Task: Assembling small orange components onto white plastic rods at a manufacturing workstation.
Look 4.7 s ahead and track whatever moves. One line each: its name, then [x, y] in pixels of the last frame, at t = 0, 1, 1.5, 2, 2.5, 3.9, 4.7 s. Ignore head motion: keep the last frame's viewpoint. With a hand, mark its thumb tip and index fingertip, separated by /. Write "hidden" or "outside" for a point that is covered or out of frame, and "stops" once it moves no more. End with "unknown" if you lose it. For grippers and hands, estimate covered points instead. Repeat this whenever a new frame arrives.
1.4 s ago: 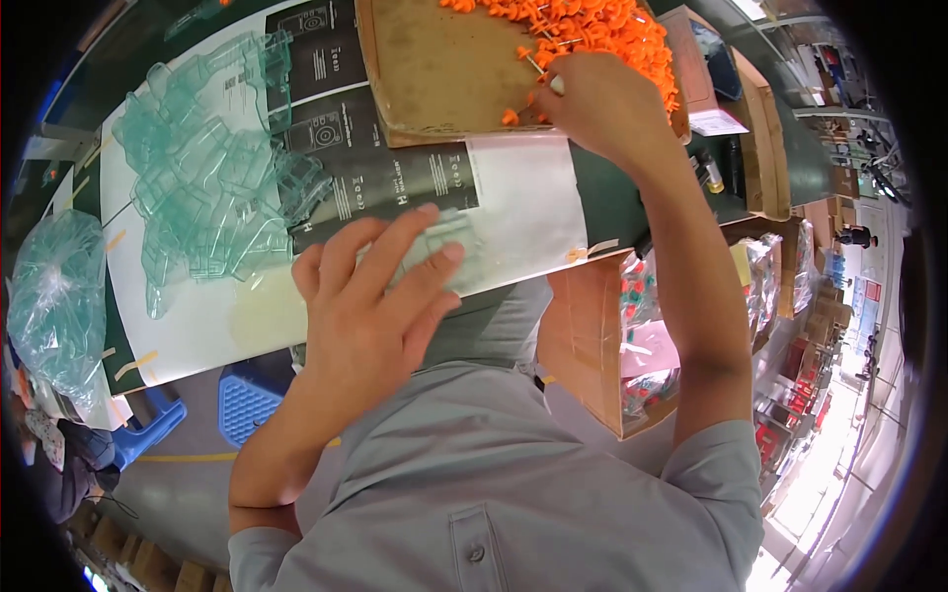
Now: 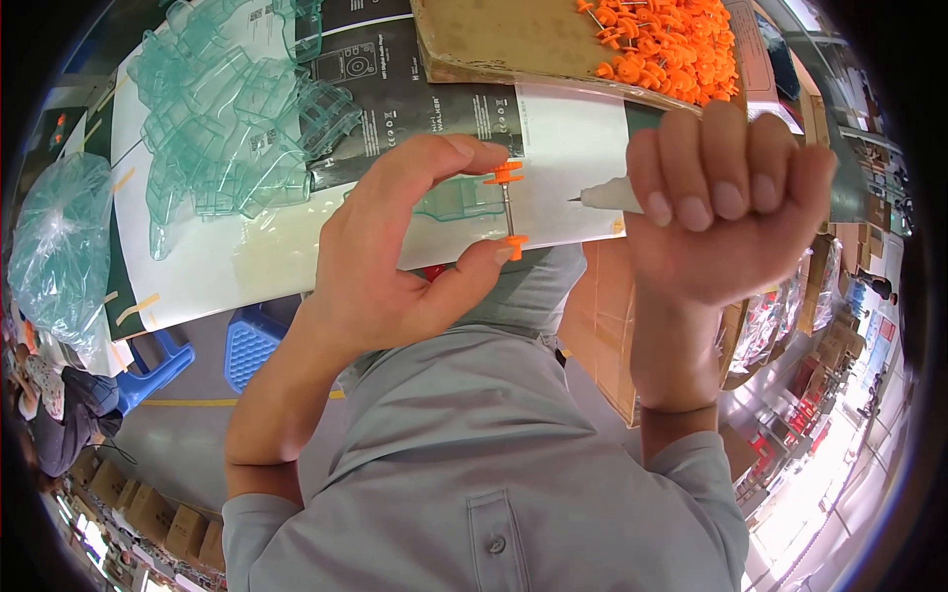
white needle-tip applicator bottle: [610, 195] [553, 230] [555, 215] [520, 158] [504, 156] hidden [528, 204]
metal axle with orange wheels: [508, 210] [504, 216] [482, 190] [478, 190] [475, 188] [475, 187] hidden
translucent green plastic shell: [452, 200] [452, 200] [469, 192] [468, 193] [464, 191] [459, 184] [431, 196]
left hand: [482, 248]/[474, 140] [486, 245]/[484, 169] [474, 212]/[481, 162] [477, 216]/[477, 160] [474, 212]/[476, 157] [476, 214]/[479, 162] [455, 224]/[444, 156]
right hand: [795, 142]/[750, 203] [760, 156]/[711, 234] [716, 130]/[677, 196] [659, 93]/[608, 150] [640, 68]/[593, 134] [667, 166]/[598, 214] [491, 195]/[487, 157]

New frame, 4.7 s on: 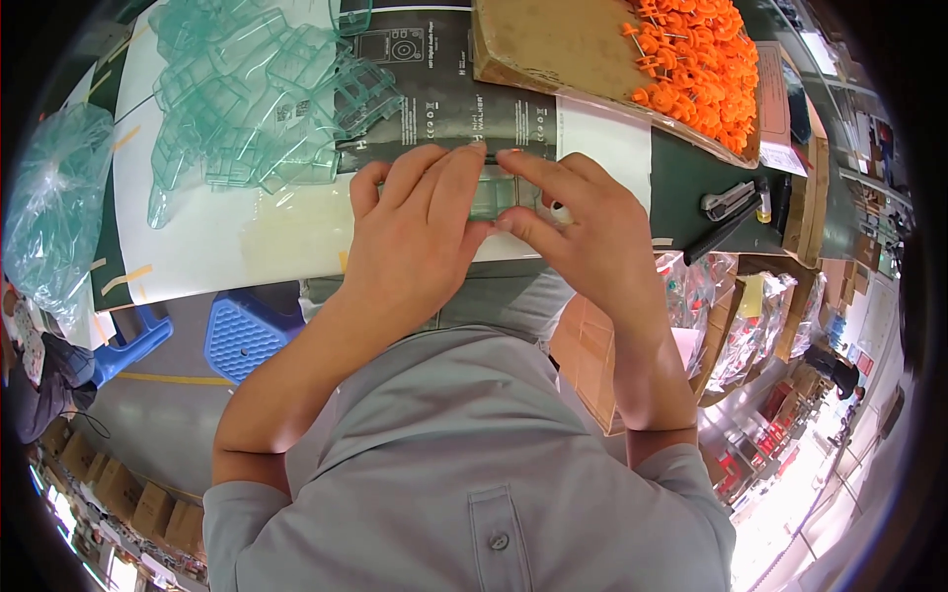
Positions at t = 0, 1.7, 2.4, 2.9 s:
white needle-tip applicator bottle: [560, 213] [711, 150] [691, 148] [669, 145]
translucent green plastic shell: hidden [514, 190] [528, 229] [503, 201]
metal axle with orange wheels: hidden [656, 47] [613, 42] [594, 105]
left hand: [481, 223]/[486, 154] [473, 214]/[520, 179] [508, 277]/[544, 242] [484, 205]/[510, 158]
right hand: [525, 199]/[526, 161] [685, 130]/[683, 123] [624, 59]/[634, 53] [617, 99]/[617, 81]

